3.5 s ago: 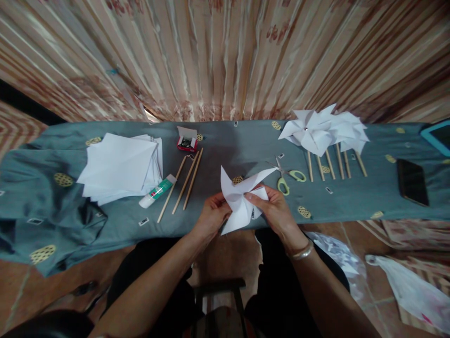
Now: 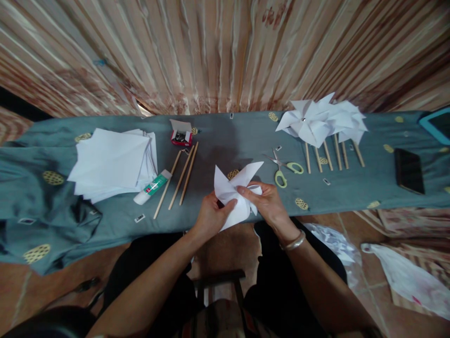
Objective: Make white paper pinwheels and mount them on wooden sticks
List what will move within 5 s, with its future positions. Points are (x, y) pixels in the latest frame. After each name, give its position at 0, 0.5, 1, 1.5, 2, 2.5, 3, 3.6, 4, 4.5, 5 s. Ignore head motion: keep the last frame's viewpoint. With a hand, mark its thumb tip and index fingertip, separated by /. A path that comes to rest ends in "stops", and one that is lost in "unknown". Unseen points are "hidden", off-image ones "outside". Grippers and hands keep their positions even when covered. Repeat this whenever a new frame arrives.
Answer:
white paper pinwheel: (236, 191) (247, 185) (238, 192) (233, 207) (229, 217) (227, 216) (224, 215) (220, 220) stops
wooden stick: hidden (224, 222) (220, 235) (215, 265) (215, 285) (212, 284) (209, 282) hidden hidden hidden hidden
left hand: (238, 201)/(236, 197) (237, 203)/(236, 214) (236, 215)/(233, 229) (234, 233)/(230, 252) (230, 240)/(232, 252) (227, 239)/(225, 259) (225, 238)/(224, 255) (220, 244)/(218, 260) (221, 245)/(217, 266) stops
right hand: (238, 189)/(241, 194) (248, 183)/(253, 190) (240, 191)/(245, 197) (235, 206)/(238, 204) (229, 216)/(235, 212) (227, 216)/(230, 213) (223, 213)/(228, 212) (220, 220)/(221, 215) (225, 223)/(224, 220) stops

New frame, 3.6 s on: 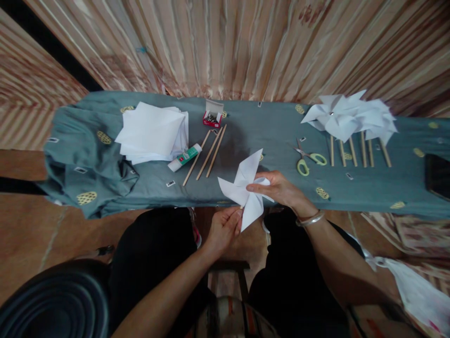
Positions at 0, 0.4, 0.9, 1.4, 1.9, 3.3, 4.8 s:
white paper pinwheel: (245, 189) (249, 190) (249, 191) (247, 191) (246, 190) (243, 189) (260, 122)
left hand: (246, 207)/(240, 225) (246, 210)/(239, 230) (243, 211)/(237, 230) (241, 212)/(236, 230) (241, 212)/(235, 230) (240, 209)/(236, 227) (259, 156)/(258, 162)
right hand: (247, 187)/(245, 187) (250, 191)/(247, 191) (249, 192)/(247, 193) (247, 192)/(246, 194) (245, 190)/(246, 194) (243, 186)/(244, 191) (290, 149)/(266, 155)

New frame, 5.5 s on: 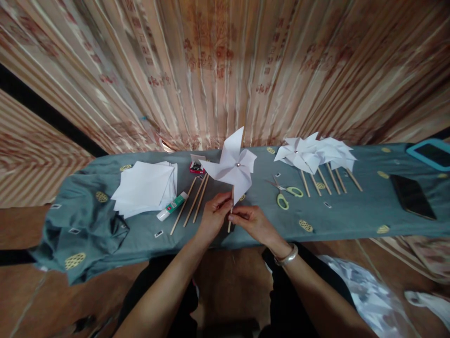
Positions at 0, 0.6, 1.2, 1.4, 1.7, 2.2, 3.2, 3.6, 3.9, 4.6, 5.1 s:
white paper pinwheel: (235, 165) (247, 174) (250, 206) (246, 213) (240, 208) (236, 210) stops
wooden stick: (231, 205) (237, 208) (248, 202) (242, 196) (233, 193) stops
metal thumbtack: (238, 165) (251, 174) (254, 206) (254, 213) (253, 224) (253, 224) (262, 220) (266, 218) (264, 218) (261, 220) (260, 222)
left hand: (234, 202)/(237, 196) (239, 211)/(242, 205) (246, 215)/(246, 212) (244, 209)/(243, 204) (243, 208)/(238, 205) (237, 207)/(234, 204) (232, 204)/(230, 202) (216, 190)/(228, 199) (225, 197)/(227, 204) (229, 208)/(228, 206) (229, 208)/(228, 206)
right hand: (227, 217)/(226, 221) (273, 182)/(276, 169) (274, 184)/(273, 176) (265, 186)/(262, 181) (262, 191)/(258, 188) (274, 207)/(270, 206) (263, 223)/(262, 229) (270, 219)/(265, 214) (267, 222)/(263, 220) stops

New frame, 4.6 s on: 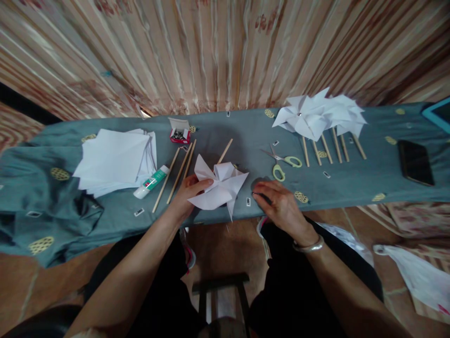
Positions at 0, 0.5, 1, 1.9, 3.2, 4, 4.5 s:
metal thumbtack: (252, 193) (251, 196) (250, 198) (257, 191) (222, 189) stops
left hand: (215, 182)/(214, 180) (215, 182)/(214, 180) (216, 183)/(215, 181) (215, 183)/(215, 181) (224, 191)/(219, 184) stops
right hand: (256, 194)/(252, 193) (256, 193)/(251, 192) (252, 200)/(251, 200) (259, 192)/(256, 192) (226, 191)/(225, 190) stops

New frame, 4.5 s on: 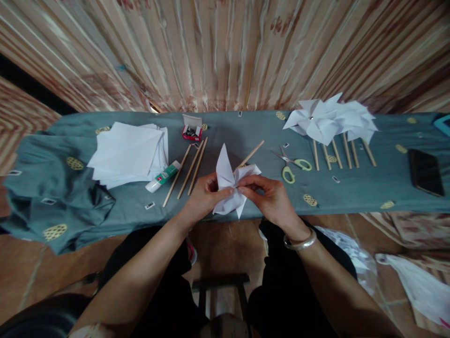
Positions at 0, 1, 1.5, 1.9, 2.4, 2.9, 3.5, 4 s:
white paper pinwheel: (234, 187) (233, 185) (235, 186) (234, 185) (234, 185) (234, 186) (234, 184) (232, 177)
metal thumbtack: (237, 188) (240, 187) (238, 188) (239, 187) (239, 187) (239, 188) (238, 184) (234, 177)
right hand: (239, 189)/(238, 187) (243, 190)/(240, 189) (241, 191)/(238, 191) (241, 190)/(239, 191) (241, 190)/(239, 191) (241, 191)/(239, 192) (241, 186)/(240, 186) (255, 172)/(267, 152)

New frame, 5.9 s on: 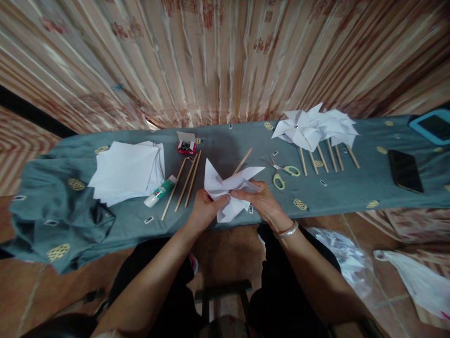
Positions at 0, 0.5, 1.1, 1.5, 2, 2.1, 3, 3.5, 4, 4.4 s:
white paper pinwheel: (229, 192) (247, 190) (242, 218) (252, 207) (268, 198) (269, 197) (263, 197) (262, 181) (244, 191) (227, 207)
wooden stick: (234, 173) (222, 175) (237, 182) (237, 190) (238, 200) (238, 201) (238, 202) (228, 220) (218, 238) (218, 256)
left hand: (235, 198)/(231, 192) (214, 177)/(224, 187) (238, 198)/(238, 197) unknown
right hand: (231, 194)/(233, 190) (250, 195)/(251, 198) (250, 213)/(244, 207) (266, 208)/(258, 199) (283, 200)/(277, 190) (282, 201)/(279, 187) (280, 199)/(276, 189) (266, 183)/(267, 184) (246, 191)/(247, 187) (228, 209)/(229, 203)

